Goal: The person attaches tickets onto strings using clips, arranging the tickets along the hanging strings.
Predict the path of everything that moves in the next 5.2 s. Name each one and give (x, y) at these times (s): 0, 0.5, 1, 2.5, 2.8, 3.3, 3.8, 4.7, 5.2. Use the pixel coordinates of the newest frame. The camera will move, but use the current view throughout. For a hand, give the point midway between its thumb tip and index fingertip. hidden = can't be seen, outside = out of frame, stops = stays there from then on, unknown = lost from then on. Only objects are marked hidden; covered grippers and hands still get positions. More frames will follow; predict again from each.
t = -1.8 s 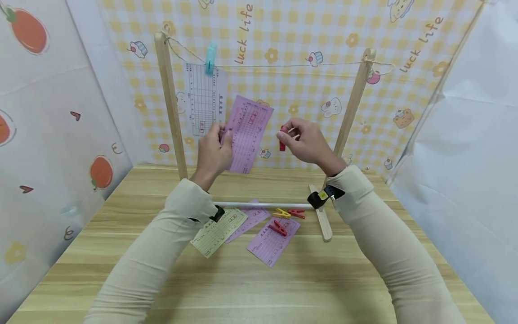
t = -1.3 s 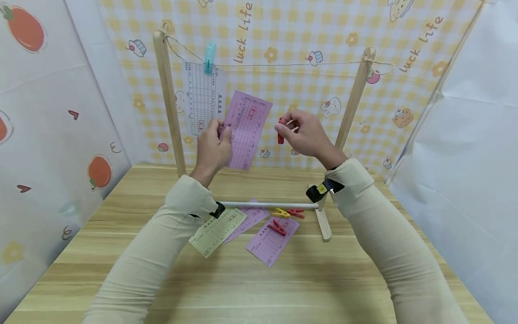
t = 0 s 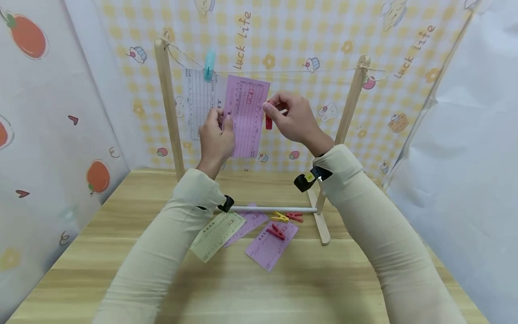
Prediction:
red clip: (269, 118) (266, 108) (261, 95) (244, 65) (240, 65) (239, 72) stops
right hand: (263, 107) (259, 94) (258, 79) (250, 48) (246, 48) (243, 55) (242, 61) (231, 54) (242, 52)

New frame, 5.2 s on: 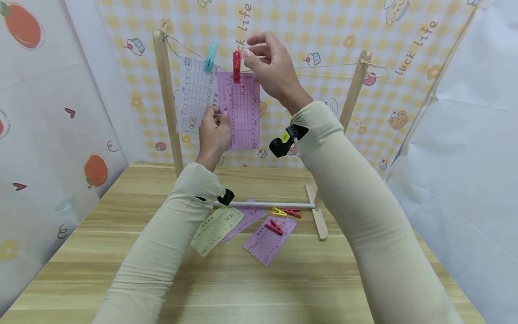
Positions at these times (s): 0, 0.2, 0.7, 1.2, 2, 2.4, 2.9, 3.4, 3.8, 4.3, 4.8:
left hand: (223, 110) (223, 112) (223, 116) (218, 124) (211, 146) (209, 160) (210, 174) (214, 191) (216, 207) (217, 216) (213, 222)
right hand: (242, 45) (250, 45) (266, 57) (275, 79) (285, 116) (289, 135) (289, 156) (279, 184) (272, 207) (270, 220) (267, 224)

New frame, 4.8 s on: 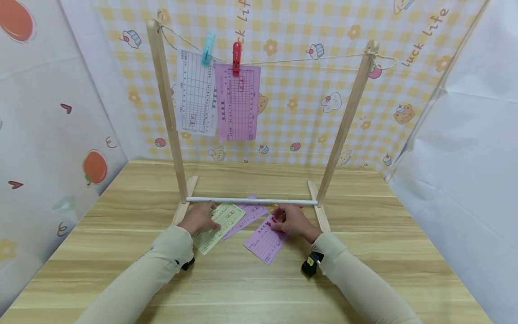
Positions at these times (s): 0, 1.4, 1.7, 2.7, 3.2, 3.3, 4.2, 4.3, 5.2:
yellow-green ticket: (218, 226) (218, 226) (217, 226) (221, 221) (225, 217) (227, 217) (236, 201) (236, 199) (245, 186)
left hand: (214, 220) (212, 222) (212, 222) (217, 217) (222, 206) (223, 205) (231, 194) (233, 191) (241, 178)

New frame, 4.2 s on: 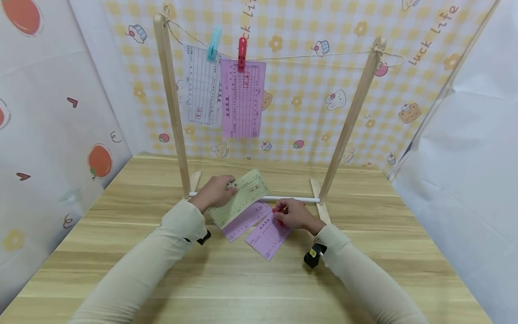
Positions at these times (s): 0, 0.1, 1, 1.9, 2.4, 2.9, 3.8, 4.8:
yellow-green ticket: (239, 198) (240, 196) (249, 183) (255, 170) (260, 163) (264, 154) (270, 139) (275, 123)
red clip: (278, 215) (279, 216) (279, 214) (280, 210) (281, 210) (282, 207) (285, 193) (290, 177)
left hand: (234, 191) (236, 188) (245, 175) (251, 160) (255, 151) (256, 146) (261, 129) (264, 115)
right hand: (272, 217) (272, 216) (272, 214) (272, 210) (273, 209) (274, 204) (279, 193) (284, 176)

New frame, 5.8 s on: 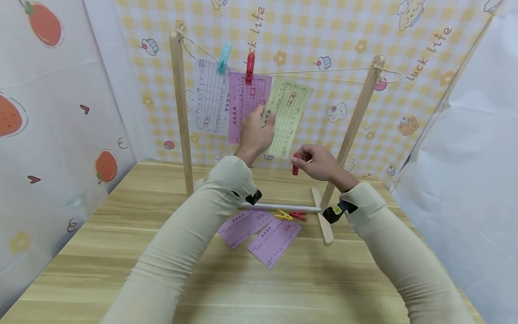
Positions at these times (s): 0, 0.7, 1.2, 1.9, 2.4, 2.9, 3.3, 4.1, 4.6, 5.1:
red clip: (295, 166) (299, 148) (298, 131) (298, 101) (299, 78) (299, 65) (296, 65) (294, 75) stops
right hand: (293, 162) (296, 141) (294, 122) (294, 91) (300, 69) (301, 52) (296, 51) (291, 60) (291, 66) (291, 66)

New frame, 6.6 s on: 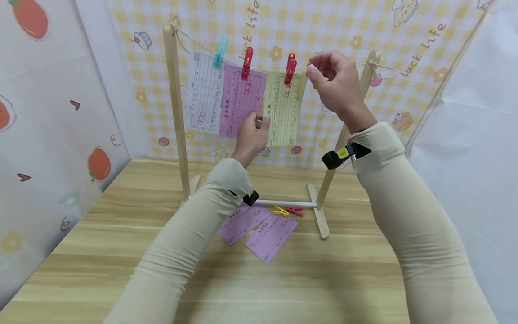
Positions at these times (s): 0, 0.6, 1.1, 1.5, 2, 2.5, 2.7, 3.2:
left hand: (265, 117) (257, 125) (249, 133) (246, 141) (240, 154) (239, 170) (239, 174) (240, 189)
right hand: (306, 63) (314, 78) (310, 101) (309, 118) (304, 139) (295, 164) (293, 171) (288, 185)

